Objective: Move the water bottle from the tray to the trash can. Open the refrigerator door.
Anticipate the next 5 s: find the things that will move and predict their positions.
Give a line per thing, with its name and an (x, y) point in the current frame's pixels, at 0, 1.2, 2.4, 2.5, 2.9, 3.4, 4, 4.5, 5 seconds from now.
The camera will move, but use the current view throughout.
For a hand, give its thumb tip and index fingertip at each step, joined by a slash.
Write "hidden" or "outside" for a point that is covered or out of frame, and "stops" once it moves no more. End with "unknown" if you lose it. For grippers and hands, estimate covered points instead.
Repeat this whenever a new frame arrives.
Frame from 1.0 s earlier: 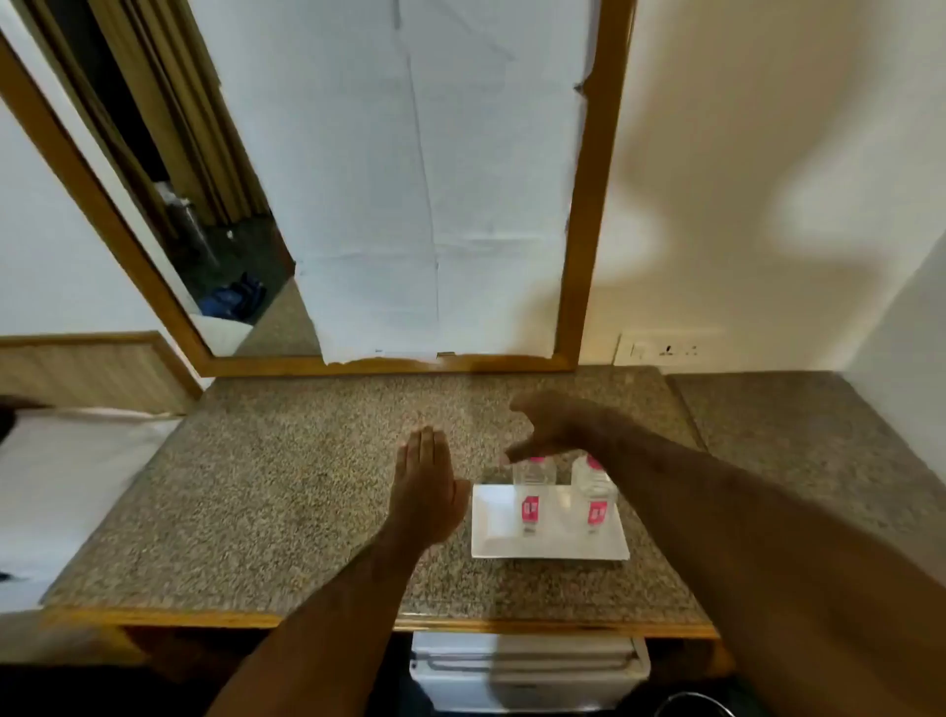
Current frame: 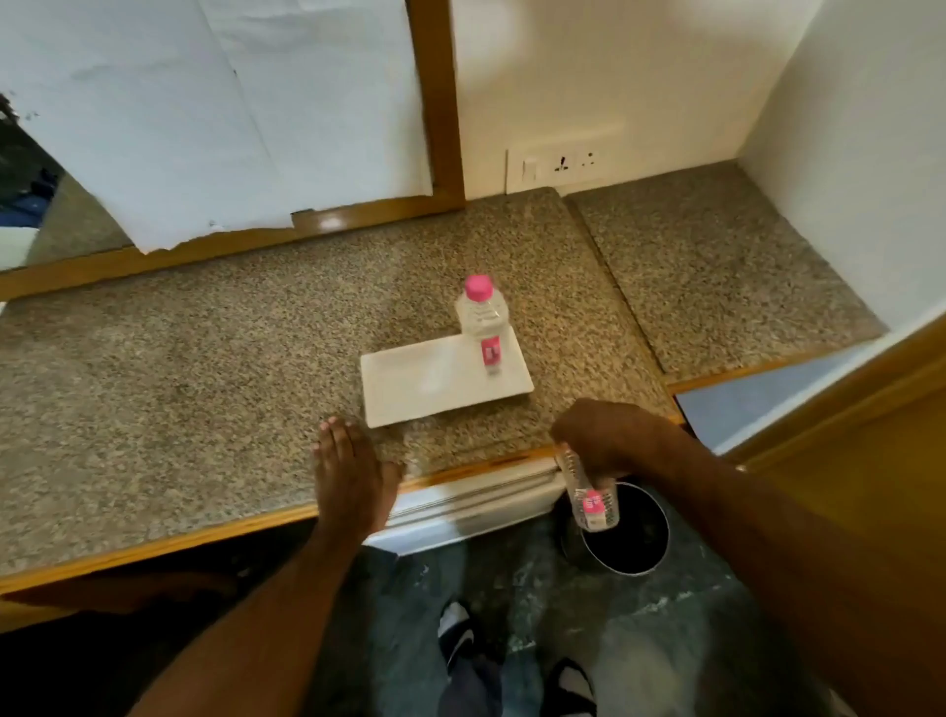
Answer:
clear water bottle with pink cap: (588, 488) (593, 541) (605, 508) stops
white mini refrigerator door: (470, 517) (470, 517) (470, 517) (470, 517) (473, 505) (474, 507) (497, 550) (536, 586) (563, 617)
left hand: (397, 476)/(351, 454) (501, 452)/(469, 423) (420, 544)/(393, 537) (413, 543)/(390, 534) (411, 546)/(399, 519) (398, 559)/(399, 529) (437, 655)/(432, 606) outside/(484, 688) (507, 699)/(512, 707)
right hand: (596, 475)/(566, 444) (599, 544)/(596, 534) (492, 527)/(493, 512) (473, 523)/(477, 505) (453, 536)/(455, 504) (459, 532)/(458, 505) (480, 584)/(477, 554) (516, 584)/(520, 590) (550, 589)/(549, 586)

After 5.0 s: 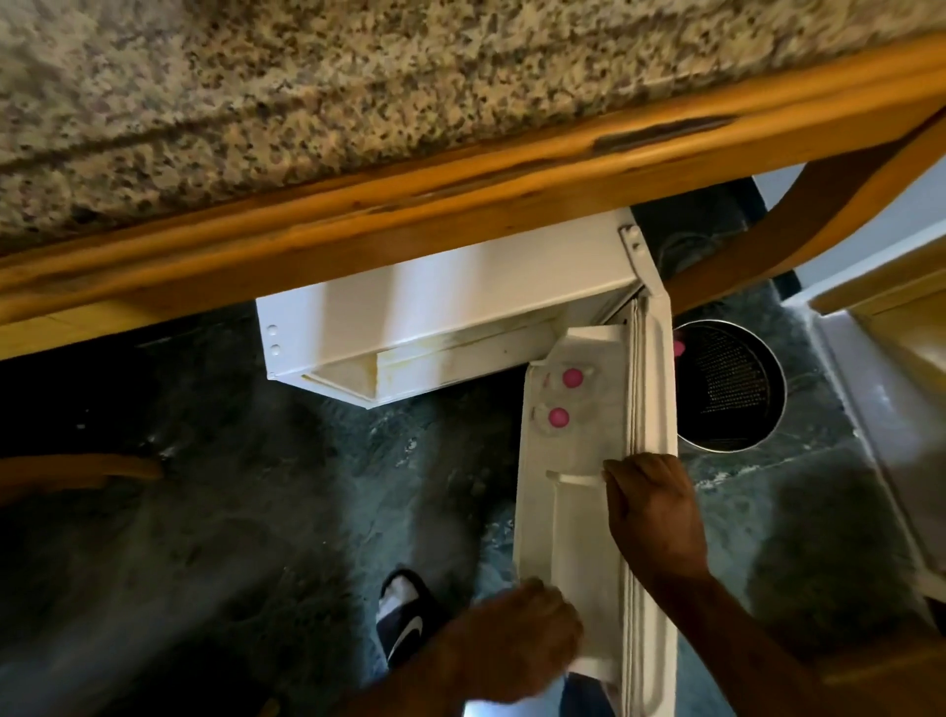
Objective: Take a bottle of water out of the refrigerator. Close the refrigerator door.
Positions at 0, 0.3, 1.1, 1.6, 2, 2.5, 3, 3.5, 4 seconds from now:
white mini refrigerator door: (621, 510) (622, 507) (622, 507) (622, 507) (622, 496) (580, 483) (499, 410) (485, 356) (488, 352)
clear water bottle with pink cap: (572, 380) (572, 380) (529, 401) (490, 420) (466, 511) (383, 564) (231, 521) (166, 442) (173, 486)
clear water bottle with pink cap: (557, 418) (557, 418) (596, 425) (636, 431) (636, 539) (635, 644) (501, 509) (458, 437) (477, 483)
left hand: (530, 610)/(536, 618) (486, 429)/(491, 408) (533, 412)/(538, 391) (489, 435)/(465, 410) (469, 526)/(439, 505) (382, 554)/(353, 532) (250, 496)/(208, 484) (194, 423)/(167, 421) (193, 377)/(163, 395)
right hand: (622, 479)/(619, 475) (573, 423)/(571, 417) (552, 424)/(564, 412) (663, 464)/(624, 367) (726, 556)/(673, 494) (585, 571)/(612, 531) (469, 462)/(490, 431) (439, 409)/(454, 338) (498, 492)/(489, 433)

